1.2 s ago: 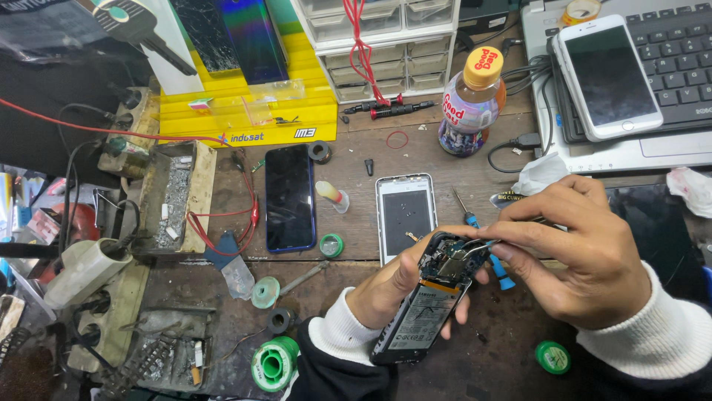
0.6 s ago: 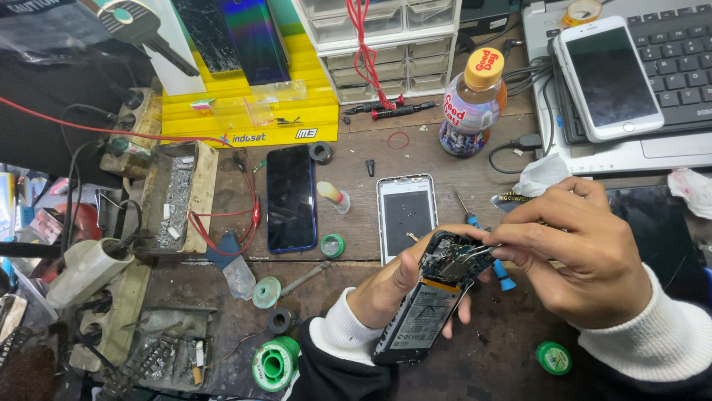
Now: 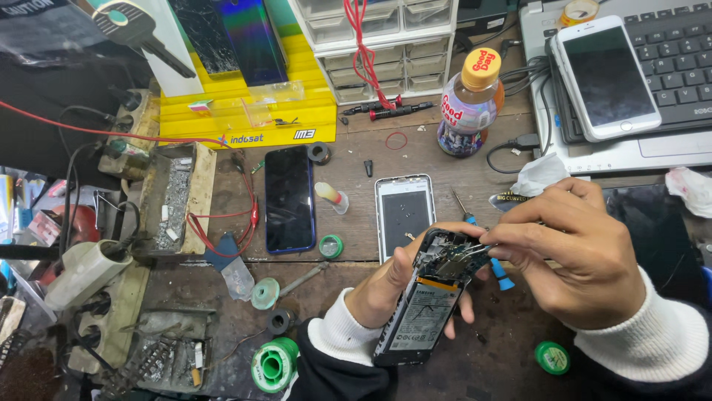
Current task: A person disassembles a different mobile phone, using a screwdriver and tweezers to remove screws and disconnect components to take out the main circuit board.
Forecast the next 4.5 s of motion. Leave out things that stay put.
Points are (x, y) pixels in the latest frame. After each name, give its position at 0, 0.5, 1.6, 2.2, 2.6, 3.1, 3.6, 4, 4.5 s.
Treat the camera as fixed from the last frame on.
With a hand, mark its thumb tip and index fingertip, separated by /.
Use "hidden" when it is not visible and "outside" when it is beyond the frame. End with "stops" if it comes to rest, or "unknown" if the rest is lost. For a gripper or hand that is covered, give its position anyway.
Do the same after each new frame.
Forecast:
opened black phone with exposed battery: (425, 302) (421, 292) (412, 268) (413, 270) (413, 271) (415, 271) (414, 273) (427, 293) (429, 297)
curved metal tweezers: (483, 248) (501, 212) (469, 235) (470, 237) (470, 235) (467, 238) (482, 225) (488, 225) (475, 240)
phone main circuit board: (452, 261) (432, 244) (406, 231) (408, 233) (408, 233) (410, 233) (412, 234) (440, 253) (444, 256)
left hand: (396, 253)/(478, 233) (374, 243)/(460, 215) (416, 250)/(428, 198) (419, 252)/(430, 200) (420, 253)/(432, 202) (421, 252)/(435, 202) (421, 254)/(436, 201) (446, 278)/(466, 223) (450, 280)/(473, 228)
right hand: (495, 238)/(488, 243) (517, 212)/(513, 207) (490, 230)/(477, 229) (489, 231)/(477, 232) (489, 237)/(478, 227) (487, 236)/(475, 233) (501, 222)/(493, 212) (502, 225)/(485, 222) (495, 236)/(481, 237)

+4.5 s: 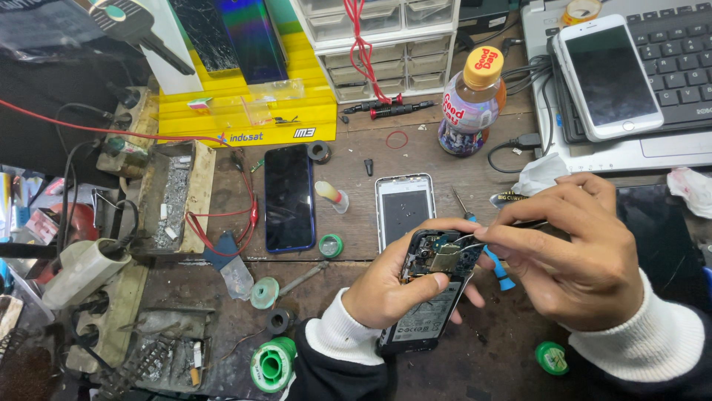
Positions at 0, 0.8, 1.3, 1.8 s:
opened black phone with exposed battery: (429, 297) (428, 306) (422, 295) (383, 252)
curved metal tweezers: (476, 239) (482, 256) (508, 221) (574, 174)
phone main circuit board: (445, 256) (455, 269) (482, 232) (531, 176)
left hand: (451, 280)/(474, 228) (462, 302)/(484, 246) (398, 250)/(471, 227) (378, 233)/(391, 191)
right hand: (496, 235)/(482, 237) (498, 247)/(495, 251) (519, 216)/(524, 219) (582, 168)/(588, 168)

